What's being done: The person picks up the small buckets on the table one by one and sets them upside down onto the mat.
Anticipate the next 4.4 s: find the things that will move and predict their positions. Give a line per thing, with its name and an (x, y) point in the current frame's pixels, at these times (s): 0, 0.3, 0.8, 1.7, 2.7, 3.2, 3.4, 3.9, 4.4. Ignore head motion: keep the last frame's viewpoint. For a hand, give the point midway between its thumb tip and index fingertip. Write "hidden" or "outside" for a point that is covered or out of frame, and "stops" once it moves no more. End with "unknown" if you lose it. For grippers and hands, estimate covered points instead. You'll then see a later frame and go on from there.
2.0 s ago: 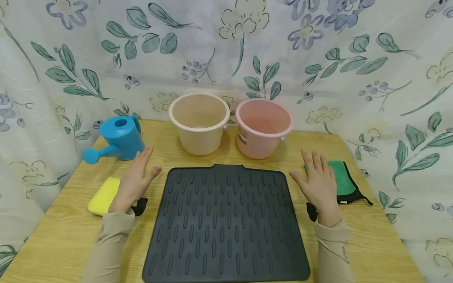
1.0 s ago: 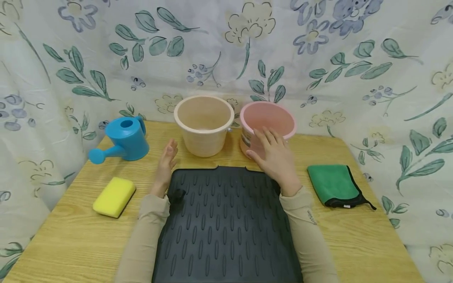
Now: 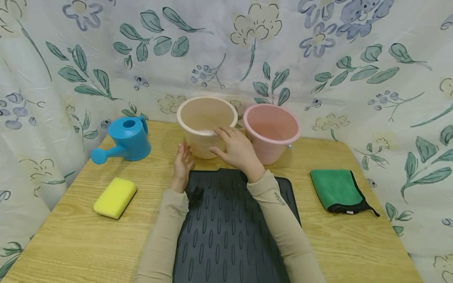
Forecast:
beige plastic bucket: (207, 127) (207, 127) (207, 127) (210, 126) (211, 128) (200, 127) (198, 124) (212, 124) (219, 136)
left hand: (178, 143) (179, 143) (179, 144) (187, 140) (171, 138) (165, 132) (165, 129) (187, 129) (225, 149)
right hand: (208, 138) (196, 139) (188, 135) (191, 130) (201, 117) (211, 117) (218, 117) (244, 119) (257, 133)

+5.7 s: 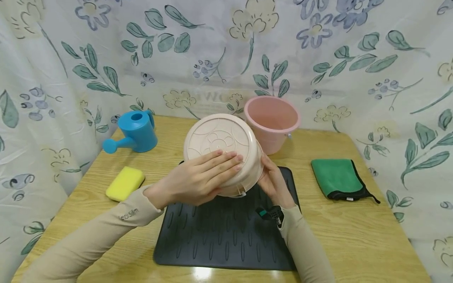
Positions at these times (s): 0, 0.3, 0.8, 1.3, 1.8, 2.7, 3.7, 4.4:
beige plastic bucket: (223, 154) (224, 156) (212, 150) (199, 163) (207, 174) (211, 183) (205, 184) (204, 184)
left hand: (227, 176) (231, 183) (226, 179) (213, 186) (215, 201) (200, 186) (185, 180) (184, 184)
right hand: (256, 151) (255, 152) (240, 152) (221, 168) (229, 177) (232, 205) (224, 217) (228, 215)

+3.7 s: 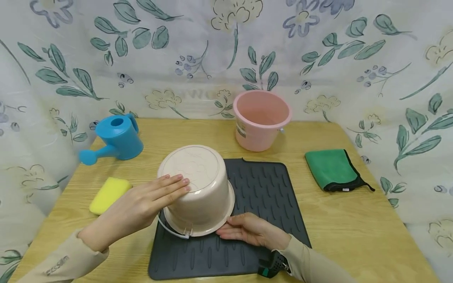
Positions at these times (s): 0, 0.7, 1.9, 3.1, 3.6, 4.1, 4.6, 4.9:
pink plastic bucket: (261, 120) (261, 120) (261, 120) (261, 120) (261, 119) (260, 120) (262, 121) (269, 111)
left hand: (172, 191) (172, 196) (197, 188) (246, 149) (241, 145) (238, 139) (238, 135) (239, 134)
right hand: (218, 222) (223, 220) (259, 190) (288, 129) (275, 125) (267, 126) (269, 128) (274, 123)

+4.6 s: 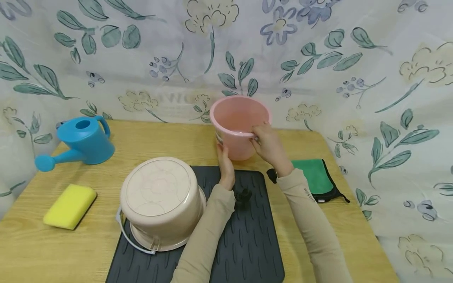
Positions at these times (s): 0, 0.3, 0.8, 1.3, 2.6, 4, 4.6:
pink plastic bucket: (240, 127) (246, 118) (257, 123) (267, 126) (264, 157) (251, 180) (249, 188)
left hand: (216, 142) (217, 141) (220, 137) (238, 132) (263, 172) (254, 198) (254, 204)
right hand: (246, 135) (250, 131) (273, 134) (290, 136) (293, 156) (281, 188) (272, 200)

